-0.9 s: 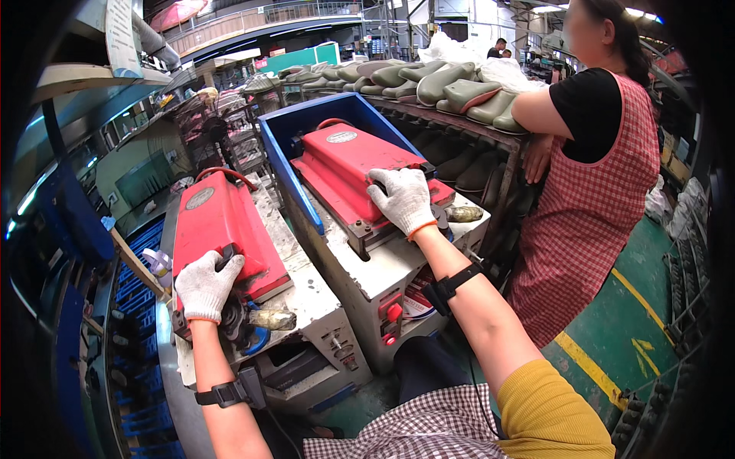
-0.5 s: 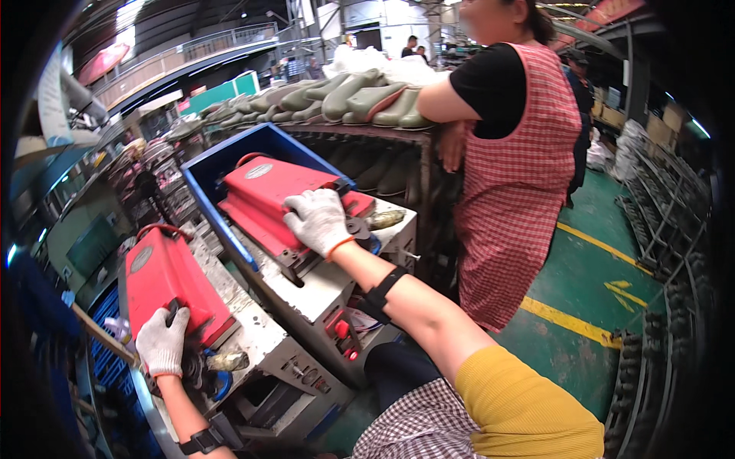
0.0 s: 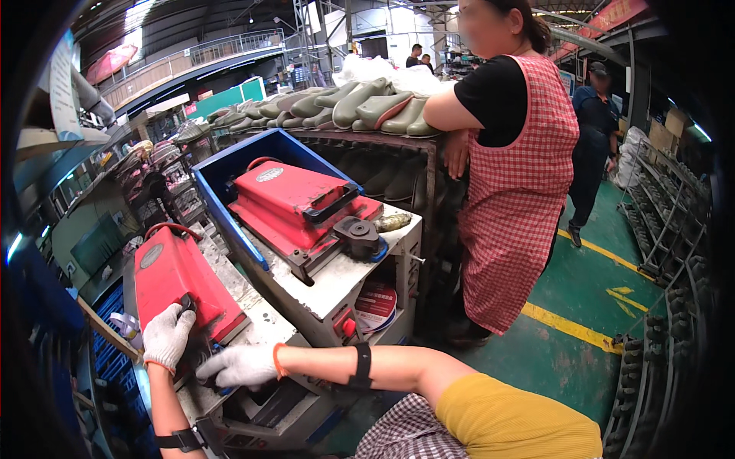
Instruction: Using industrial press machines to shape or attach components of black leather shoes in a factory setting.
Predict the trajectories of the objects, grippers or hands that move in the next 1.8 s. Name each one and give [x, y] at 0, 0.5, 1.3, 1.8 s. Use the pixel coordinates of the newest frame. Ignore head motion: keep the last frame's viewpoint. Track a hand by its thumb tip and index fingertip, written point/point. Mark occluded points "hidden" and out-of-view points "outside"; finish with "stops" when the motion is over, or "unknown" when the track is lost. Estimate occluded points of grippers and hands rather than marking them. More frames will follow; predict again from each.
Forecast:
red press lid with black handle: [181, 287] [182, 286] [115, 218] [123, 225]
black cam latch with gold-wrapped handle: [202, 365] [205, 385] stops
left hand: [191, 316]/[182, 319] [187, 317]/[177, 314] [135, 268]/[107, 231] [132, 376]/[140, 355]
right hand: [223, 389]/[211, 380] [213, 430]/[184, 387] [173, 326]/[179, 286] [161, 264]/[159, 280]

